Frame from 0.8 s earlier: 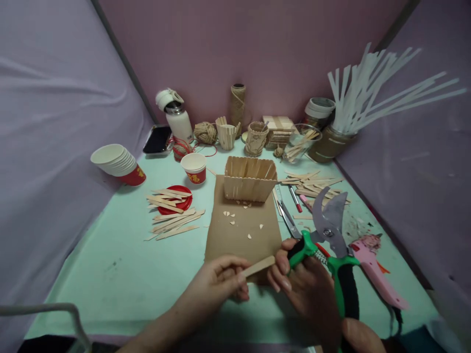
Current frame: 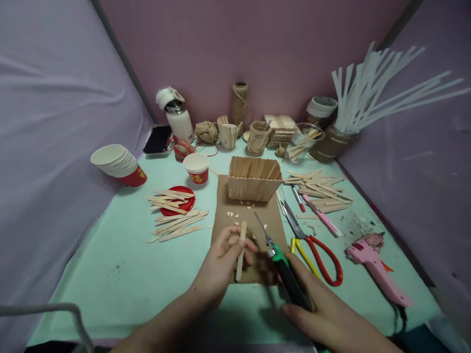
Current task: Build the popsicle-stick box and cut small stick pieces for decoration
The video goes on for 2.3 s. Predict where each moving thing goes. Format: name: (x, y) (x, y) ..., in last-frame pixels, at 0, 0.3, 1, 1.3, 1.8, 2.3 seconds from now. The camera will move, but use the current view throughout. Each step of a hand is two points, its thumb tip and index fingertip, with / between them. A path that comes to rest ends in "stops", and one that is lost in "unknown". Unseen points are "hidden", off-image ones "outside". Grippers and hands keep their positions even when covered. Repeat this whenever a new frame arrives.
wooden popsicle stick: (241, 251) (236, 258) (238, 262) (239, 263) (237, 266) (238, 267)
green and black pruning shears: (278, 259) (266, 265) (264, 267) (265, 267) (264, 268) (263, 263)
left hand: (248, 236)/(247, 234) (242, 235)/(245, 243) (248, 240)/(248, 243) (247, 240)/(248, 243) (250, 239)/(245, 245) (253, 238)/(246, 247)
right hand: (281, 302)/(271, 245) (275, 313)/(259, 256) (282, 318)/(261, 271) (283, 321)/(261, 274) (284, 316)/(260, 282) (275, 304)/(254, 275)

